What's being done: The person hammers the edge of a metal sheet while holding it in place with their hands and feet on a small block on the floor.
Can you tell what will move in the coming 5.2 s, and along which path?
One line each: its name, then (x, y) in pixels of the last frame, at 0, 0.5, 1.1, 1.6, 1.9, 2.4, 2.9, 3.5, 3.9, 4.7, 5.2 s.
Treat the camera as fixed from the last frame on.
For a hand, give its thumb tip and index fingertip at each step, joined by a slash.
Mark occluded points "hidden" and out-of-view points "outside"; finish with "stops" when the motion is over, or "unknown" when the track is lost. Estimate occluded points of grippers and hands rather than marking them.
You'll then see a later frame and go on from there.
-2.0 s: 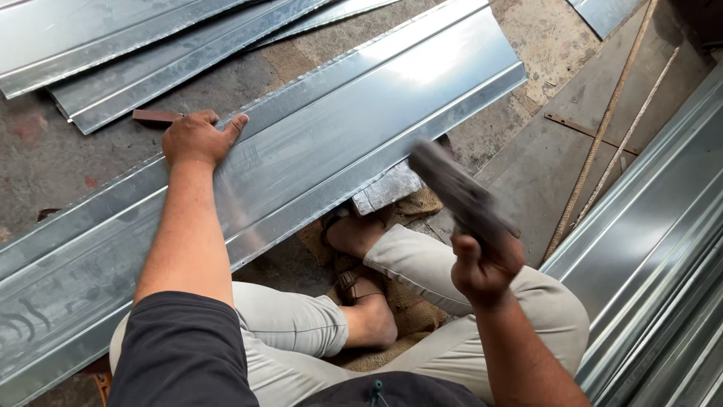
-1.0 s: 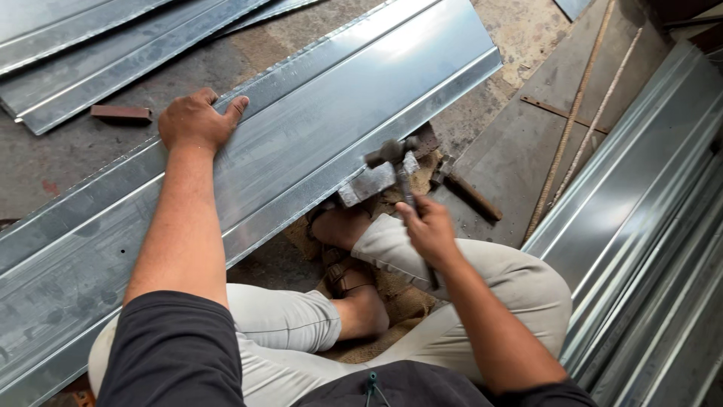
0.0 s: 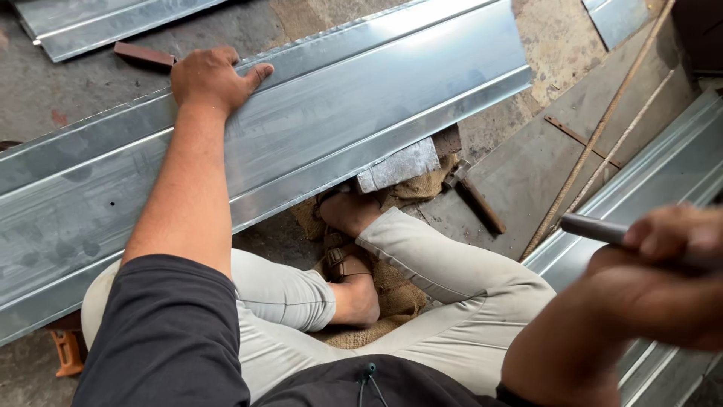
long galvanized metal sheet: (254, 147) (250, 149) (245, 153) (237, 154) (240, 150) (234, 158) (234, 148) (227, 156) (220, 160) (223, 159) (215, 170)
ball-peen hammer with metal handle: (689, 251) (670, 179) (671, 181) (504, 158) (565, 270) (664, 290) (685, 176) (595, 176) (469, 183) (714, 233) (541, 167)
left hand: (275, 74)/(234, 74) (273, 77)/(232, 78) (269, 77)/(232, 81) (261, 84)/(220, 85) (258, 88)/(215, 88) (254, 92)/(213, 75) (254, 75)/(209, 69) (239, 83)/(197, 78) (231, 90)/(190, 86) (226, 84)/(183, 74) (210, 98)/(171, 86)
right hand: (627, 239)/(662, 236) (619, 209)/(630, 188) (603, 208)/(607, 198) (487, 200)/(508, 179) (491, 229)/(501, 207) (584, 273)/(593, 238) (620, 224)/(623, 198) (555, 223)/(566, 199) (463, 202)/(473, 191) (617, 247)/(625, 206) (534, 208)/(547, 182)

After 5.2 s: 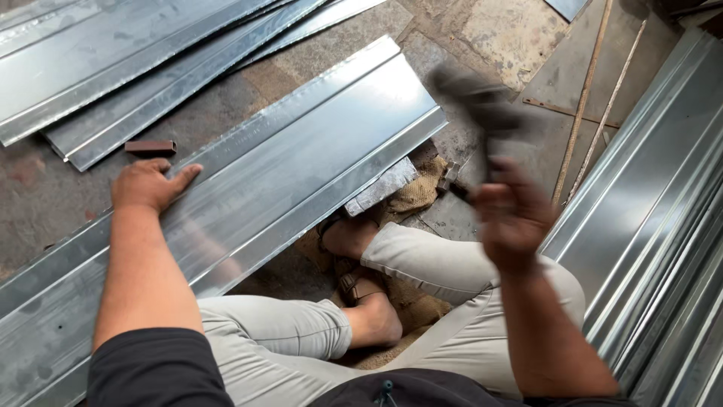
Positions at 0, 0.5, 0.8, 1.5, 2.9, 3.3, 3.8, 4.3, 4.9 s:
long galvanized metal sheet: (217, 226) (222, 222) (218, 223) (217, 221) (206, 233) (201, 236) stops
ball-peen hammer with metal handle: (488, 153) (433, 173) (628, 264) (443, 201) (410, 205) (596, 243) (643, 234) (565, 142) (539, 152)
left hand: (199, 165)/(167, 163) (202, 153)/(171, 161) (192, 155)/(161, 164) (185, 167)/(149, 167) (226, 147)/(191, 150) (218, 151)/(185, 153) (223, 149)/(191, 155) (236, 137)/(208, 150) (234, 147)/(203, 150)
right hand: (492, 193)/(499, 166) (436, 194)/(437, 182) (512, 230)/(517, 202) (436, 206)/(433, 195) (413, 219)/(423, 198) (533, 243)/(512, 214) (570, 248)/(557, 212) (539, 209)/(531, 193) (524, 210)/(540, 179)

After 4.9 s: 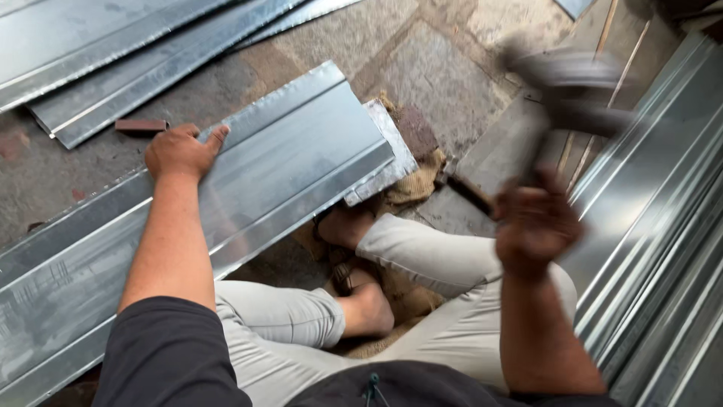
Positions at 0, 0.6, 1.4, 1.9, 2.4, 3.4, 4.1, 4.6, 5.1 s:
ball-peen hammer with metal handle: (542, 147) (530, 152) (463, 190) (536, 195) (640, 169) (503, 149) (548, 202) (493, 158) (435, 181)
right hand: (524, 205)/(542, 175) (522, 206)/(522, 174) (448, 200)/(443, 192) (500, 216)/(507, 193) (558, 203)/(541, 190) (485, 200)/(484, 179) (500, 237)/(500, 206) (479, 204)/(472, 187) (444, 208)/(443, 196)

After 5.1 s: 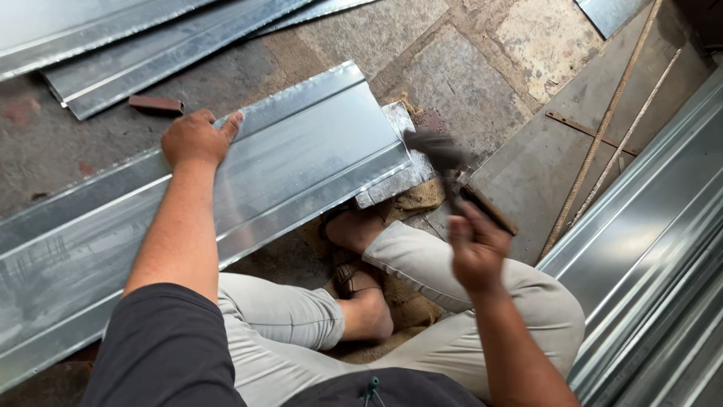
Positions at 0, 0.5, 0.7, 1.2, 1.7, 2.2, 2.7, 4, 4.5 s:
long galvanized metal sheet: (198, 208) (199, 207) (201, 204) (200, 207) (209, 203) (209, 200) (213, 199) (217, 198) (220, 192)
ball-peen hammer with metal handle: (450, 190) (462, 176) (549, 172) (634, 181) (447, 189) (416, 202) (442, 206) (424, 195) (401, 205)
left hand: (244, 116)/(212, 124) (229, 119)/(197, 115) (200, 129)/(165, 139) (222, 119)/(184, 138) (220, 120)/(172, 134) (232, 114)/(186, 133) (239, 113)/(197, 137) (247, 106)/(215, 129) (230, 127)/(190, 131)
right hand: (455, 218)/(455, 206) (458, 203)/(454, 198) (516, 213)/(511, 202) (562, 211)/(565, 196) (441, 207)/(447, 192) (415, 212)/(415, 208) (415, 220)/(417, 210) (423, 214)/(425, 199) (408, 220)/(409, 212)

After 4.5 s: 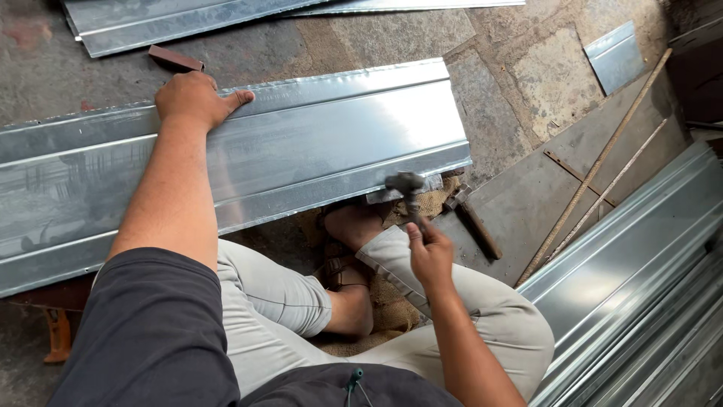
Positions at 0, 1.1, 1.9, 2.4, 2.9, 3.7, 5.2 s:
long galvanized metal sheet: (230, 166) (235, 164) (234, 155) (236, 163) (241, 154) (243, 163) (246, 154)
ball-peen hammer with metal handle: (412, 210) (436, 211) (489, 183) (443, 198) (415, 207) (523, 180) (406, 210)
left hand: (256, 101)/(211, 98) (237, 105)/(190, 106) (231, 110)/(190, 102) (235, 106)/(193, 98) (238, 105)/(195, 100) (253, 100)/(212, 100) (231, 103)/(192, 107)
right hand: (417, 226)/(419, 218) (425, 222)/(420, 217) (488, 214)/(495, 192) (438, 220)/(440, 207) (425, 227)/(428, 210) (517, 223)/(520, 197) (424, 234)/(424, 218)

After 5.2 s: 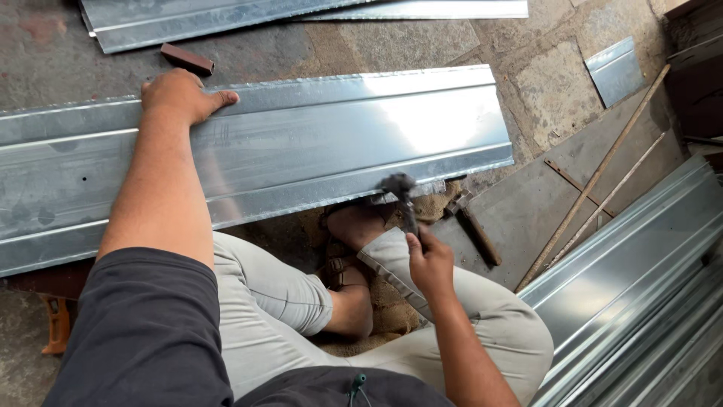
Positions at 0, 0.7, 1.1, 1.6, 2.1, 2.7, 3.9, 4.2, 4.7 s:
ball-peen hammer with metal handle: (408, 213) (436, 197) (457, 222) (547, 247) (594, 239) (569, 240) (492, 228) (466, 189) (429, 209)
left hand: (239, 101)/(200, 105) (250, 96)/(212, 89) (231, 99)/(192, 91) (241, 94)/(204, 96) (244, 92)/(208, 102) (248, 90)/(212, 94) (241, 94)/(205, 100) stops
right hand: (424, 237)/(425, 222) (436, 222)/(438, 208) (442, 233)/(438, 224) (478, 240)/(480, 223) (534, 252)/(529, 232) (521, 251)/(522, 227) (474, 242)/(460, 224) (465, 225)/(462, 213) (426, 237)/(421, 235)

